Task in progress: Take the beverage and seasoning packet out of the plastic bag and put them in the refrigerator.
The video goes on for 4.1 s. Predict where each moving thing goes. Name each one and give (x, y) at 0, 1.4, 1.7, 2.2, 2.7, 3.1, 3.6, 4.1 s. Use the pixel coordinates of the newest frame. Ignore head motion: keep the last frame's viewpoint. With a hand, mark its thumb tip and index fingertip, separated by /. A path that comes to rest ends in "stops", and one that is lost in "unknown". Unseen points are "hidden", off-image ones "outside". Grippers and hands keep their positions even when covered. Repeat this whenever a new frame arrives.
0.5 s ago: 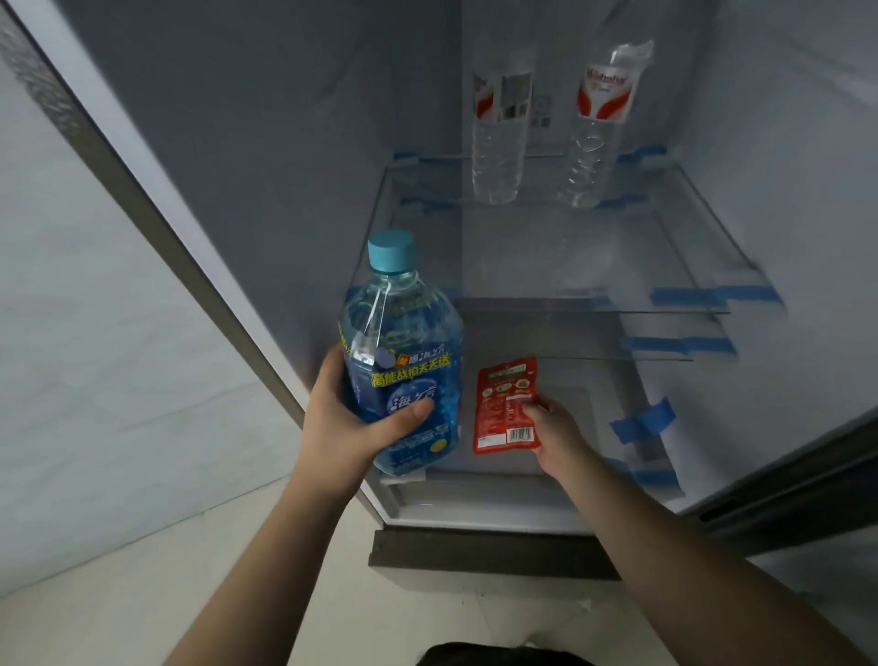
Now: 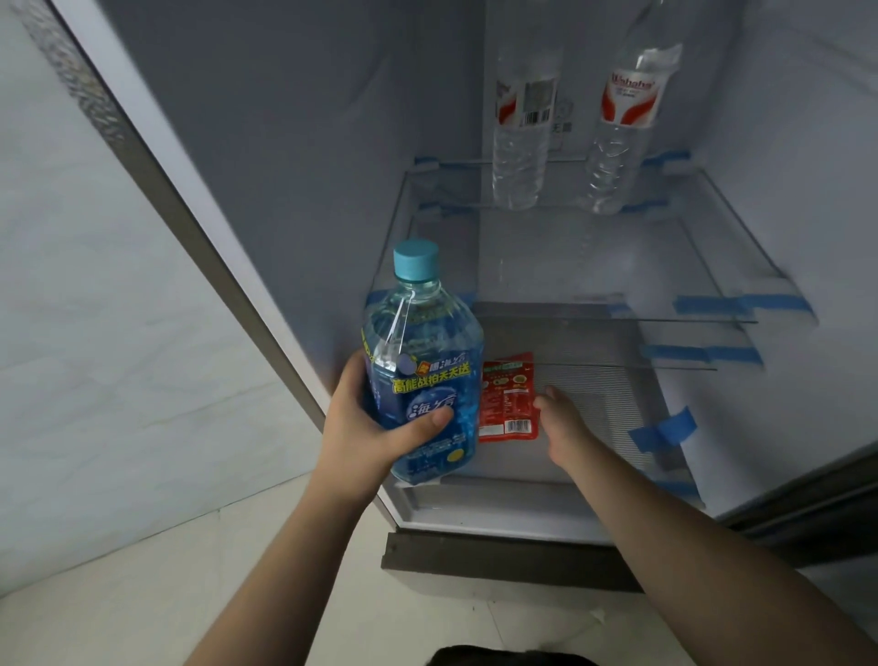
blue beverage bottle: (424, 371) (536, 278) (557, 224) (556, 197) (555, 181) (553, 172) (568, 166) (568, 166)
left hand: (449, 413)/(407, 358) (567, 329)/(513, 257) (596, 267)/(551, 194) (596, 227)/(535, 160) (578, 203)/(535, 151) (568, 198)/(532, 153) (521, 264)/(497, 209) (526, 382)/(528, 321)
right hand: (532, 398)/(528, 392) (568, 354)/(592, 271) (584, 296)/(610, 216) (589, 241)/(615, 172) (577, 219)/(612, 158) (574, 211)/(612, 150) (556, 272)/(577, 225) (563, 413)/(598, 349)

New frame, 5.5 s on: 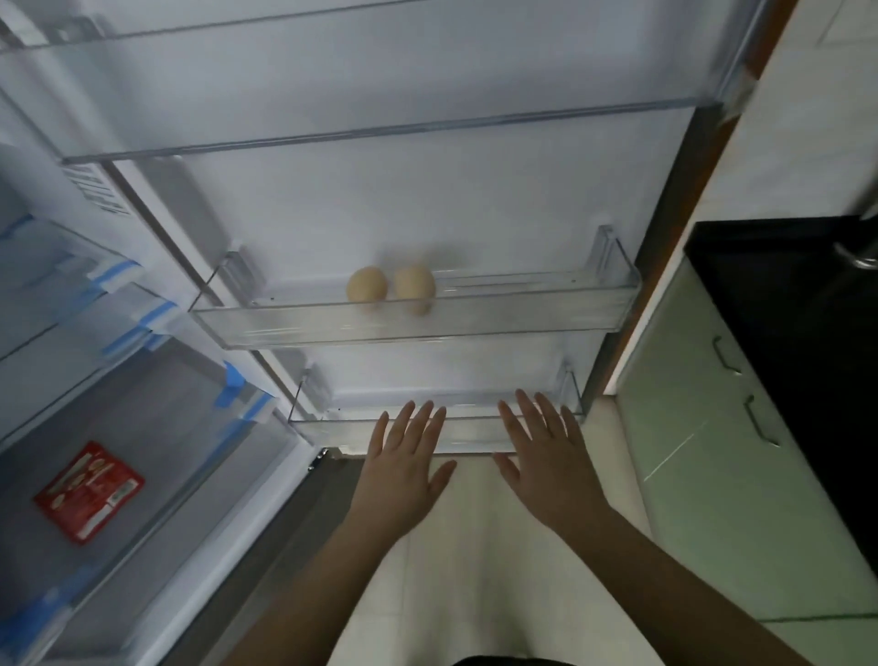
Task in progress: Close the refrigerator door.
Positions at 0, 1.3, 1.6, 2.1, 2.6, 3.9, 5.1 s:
refrigerator door: (412, 206) (412, 206) (412, 206) (412, 206) (415, 371) outside outside
left hand: (451, 455)/(437, 418) (399, 532)/(407, 468) (412, 589)/(405, 518) outside/(449, 646) outside outside outside
right hand: (498, 450)/(511, 417) (491, 574)/(488, 496) (475, 655)/(463, 580) outside outside outside outside

